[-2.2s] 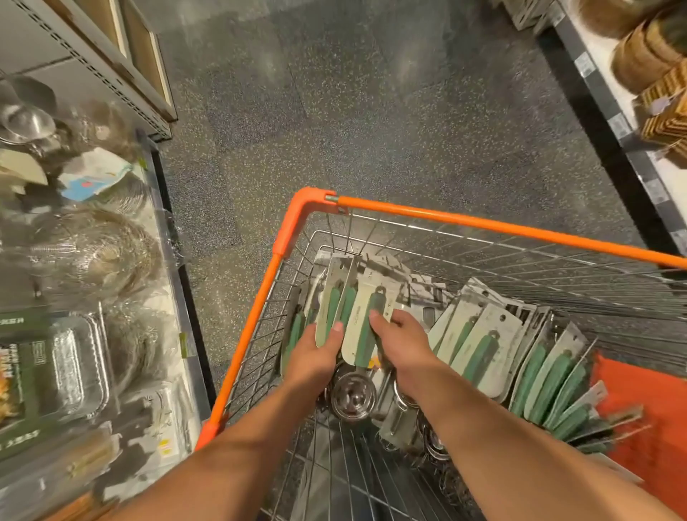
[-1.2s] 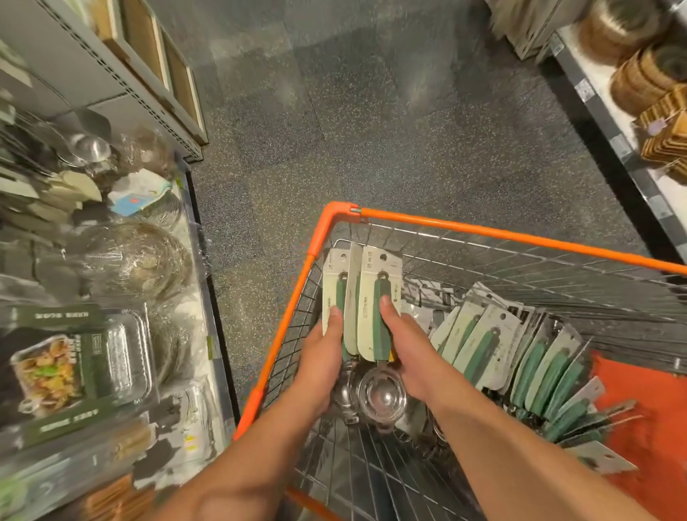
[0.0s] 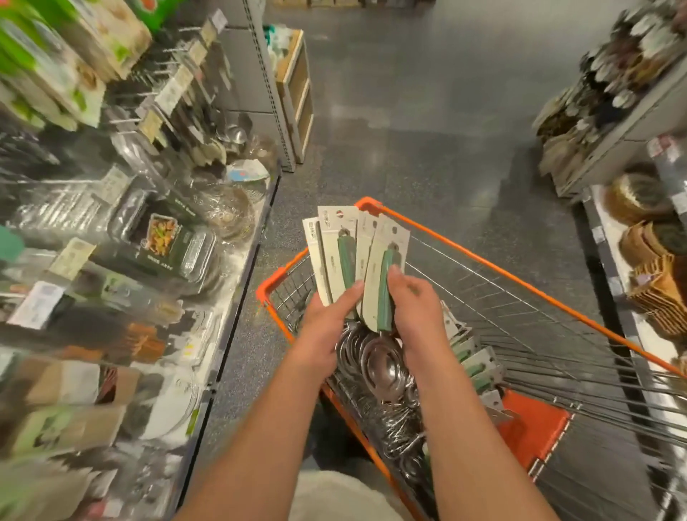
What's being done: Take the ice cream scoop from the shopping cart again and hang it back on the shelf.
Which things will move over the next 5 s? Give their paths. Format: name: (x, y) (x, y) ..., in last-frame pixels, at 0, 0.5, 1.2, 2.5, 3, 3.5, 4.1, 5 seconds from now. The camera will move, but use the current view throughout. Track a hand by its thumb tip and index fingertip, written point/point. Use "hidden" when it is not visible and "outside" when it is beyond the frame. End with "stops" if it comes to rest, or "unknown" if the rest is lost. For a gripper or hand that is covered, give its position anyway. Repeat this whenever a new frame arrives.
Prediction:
green-handled steel scoop on card: (383, 317) (206, 421) outside hidden hidden hidden hidden hidden
green-handled steel scoop on card: (347, 285) outside hidden hidden hidden hidden hidden hidden
left hand: (367, 288)/(360, 279) (140, 415)/(138, 392) unknown
right hand: (389, 263)/(385, 277) (155, 378)/(165, 383) unknown

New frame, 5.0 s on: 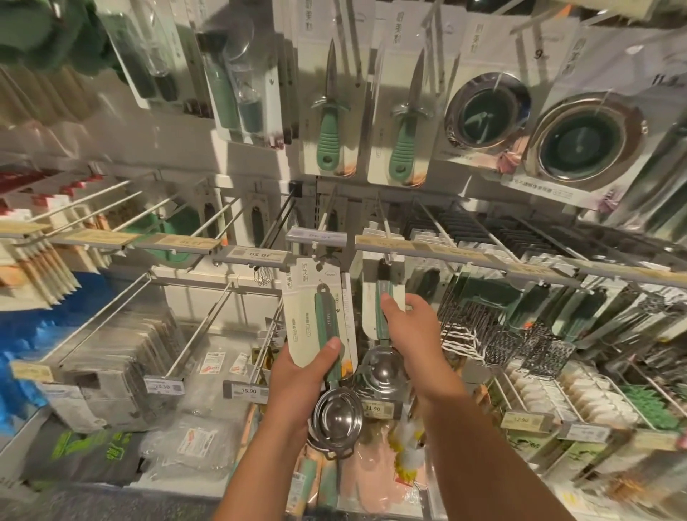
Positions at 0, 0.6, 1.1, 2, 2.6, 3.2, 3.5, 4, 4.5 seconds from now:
green-handled steel scoop on card: (383, 322) (375, 293) (375, 293) hidden hidden hidden hidden hidden hidden
green-handled steel scoop on card: (328, 349) (336, 367) (340, 375) (380, 357) (384, 356) (377, 299) (377, 299) (377, 299) hidden
green-handled steel scoop on card: hidden (355, 330) (357, 328) (354, 319) (341, 328) (342, 336) (351, 340) (364, 327) (387, 337)
green-handled steel scoop on card: hidden hidden hidden (328, 352) (318, 357) (317, 365) (326, 372) (327, 362) (320, 356)
left hand: (339, 339)/(327, 326) (339, 341)/(339, 332) (337, 342)/(339, 331) (323, 333)/(327, 324) (312, 337)/(318, 328) (311, 339)/(325, 340) (318, 347)/(337, 346) (324, 339)/(341, 340) (313, 333)/(324, 328)
right hand: (387, 287)/(393, 288) (358, 329)/(353, 328) (349, 338)/(348, 333) (390, 335)/(391, 329) (394, 308)/(396, 305) (353, 320)/(339, 321) (358, 322)/(313, 336) (365, 332)/(348, 329) (369, 324)/(385, 321)

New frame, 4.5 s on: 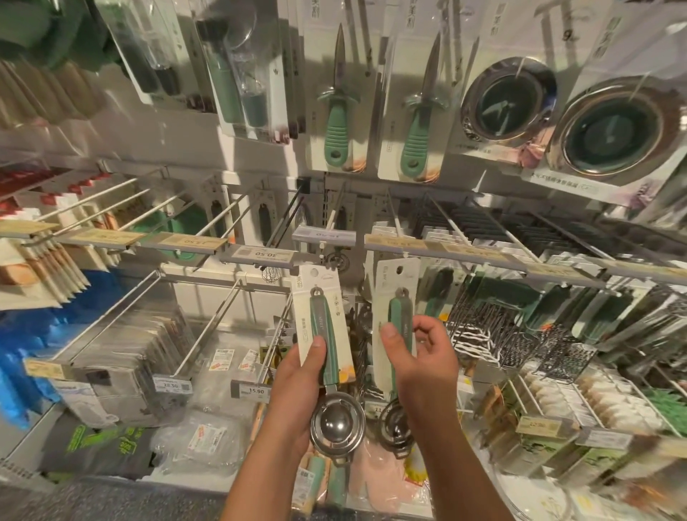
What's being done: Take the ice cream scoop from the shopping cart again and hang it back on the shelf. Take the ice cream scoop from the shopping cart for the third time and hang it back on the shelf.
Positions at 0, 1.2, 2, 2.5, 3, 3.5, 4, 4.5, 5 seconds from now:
green-handled steel scoop on card: (399, 349) (397, 283) (397, 283) hidden hidden hidden hidden hidden hidden
green-handled steel scoop on card: (327, 360) (329, 359) (380, 377) (394, 352) (386, 314) (381, 288) (381, 288) hidden hidden
left hand: (320, 336)/(332, 330) (322, 333)/(327, 323) (378, 344)/(378, 361) (359, 344)/(377, 345) (338, 332)/(361, 338) (353, 335)/(376, 348) (518, 461)/(527, 480) outside outside
right hand: (378, 327)/(396, 324) (370, 309)/(404, 283) (378, 335)/(376, 333) (397, 309)/(395, 304) (390, 274)/(398, 272) (397, 315)/(392, 336) (562, 487)/(531, 502) outside unknown

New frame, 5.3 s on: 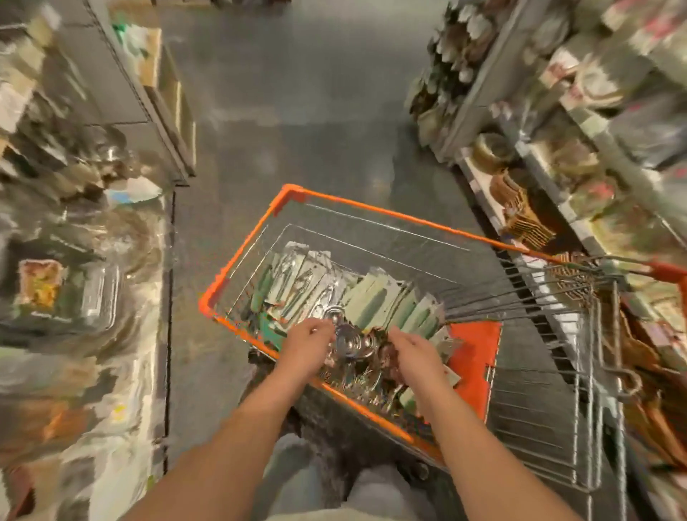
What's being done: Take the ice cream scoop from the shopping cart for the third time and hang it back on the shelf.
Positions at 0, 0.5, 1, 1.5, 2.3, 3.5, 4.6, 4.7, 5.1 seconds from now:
green-handled steel scoop on card: hidden hidden hidden hidden hidden (380, 309) (259, 293) (232, 333) outside
green-handled steel scoop on card: hidden hidden hidden hidden hidden hidden (249, 354) (227, 395) outside
green-handled steel scoop on card: hidden (373, 300) (372, 312) (365, 316) (349, 322) (358, 305) (209, 373) (184, 426) outside
left hand: (329, 328)/(336, 340) (354, 293)/(341, 290) (379, 307)/(352, 290) (369, 318)/(345, 305) (355, 320)/(340, 313) (383, 293)/(362, 300) (253, 352)/(250, 346) (220, 392)/(222, 383) outside
right hand: (394, 327)/(386, 349) (389, 295)/(382, 309) (390, 306)/(389, 314) (406, 306)/(394, 320) (390, 300)/(372, 313) (402, 282)/(380, 310) (236, 293)/(242, 296) (206, 334)/(217, 333) outside

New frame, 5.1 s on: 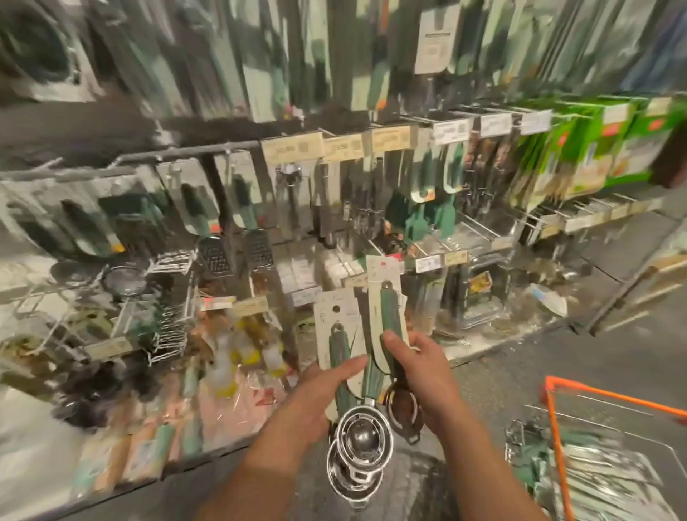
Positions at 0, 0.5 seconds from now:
green-handled steel scoop on card: (394, 344) (100, 346)
green-handled steel scoop on card: (371, 381) (81, 382)
green-handled steel scoop on card: (343, 376) (42, 394)
left hand: (372, 361)/(355, 361) (67, 370)/(90, 366)
right hand: (383, 335)/(385, 344) (74, 342)/(95, 351)

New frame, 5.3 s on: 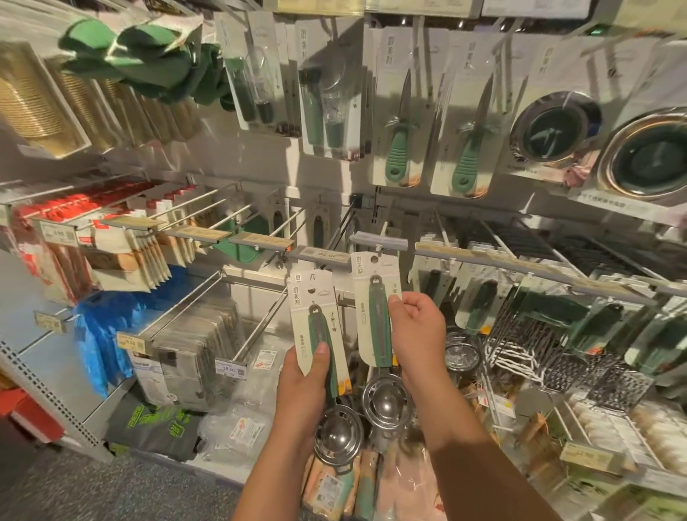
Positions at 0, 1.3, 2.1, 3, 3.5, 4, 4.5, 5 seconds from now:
green-handled steel scoop on card: (381, 346) (381, 279) hidden hidden hidden hidden hidden hidden
green-handled steel scoop on card: (326, 367) (350, 376) (388, 337) (381, 276) (381, 276) hidden hidden hidden
green-handled steel scoop on card: hidden hidden (339, 357) (344, 360) (359, 366) (375, 344) (373, 325) (368, 287)
left hand: (324, 338)/(321, 332) (351, 353)/(345, 344) (342, 354)/(327, 342) (342, 352)/(333, 337) (356, 367)/(353, 358) (363, 356)/(356, 343) (353, 353)/(352, 338) (364, 356)/(371, 351)
right hand: (396, 294)/(393, 297) (358, 345)/(355, 346) (397, 298)/(395, 297) (381, 318)/(387, 316) (374, 330)/(367, 338) (393, 302)/(386, 313) (392, 285)/(392, 305) (398, 351)/(398, 378)

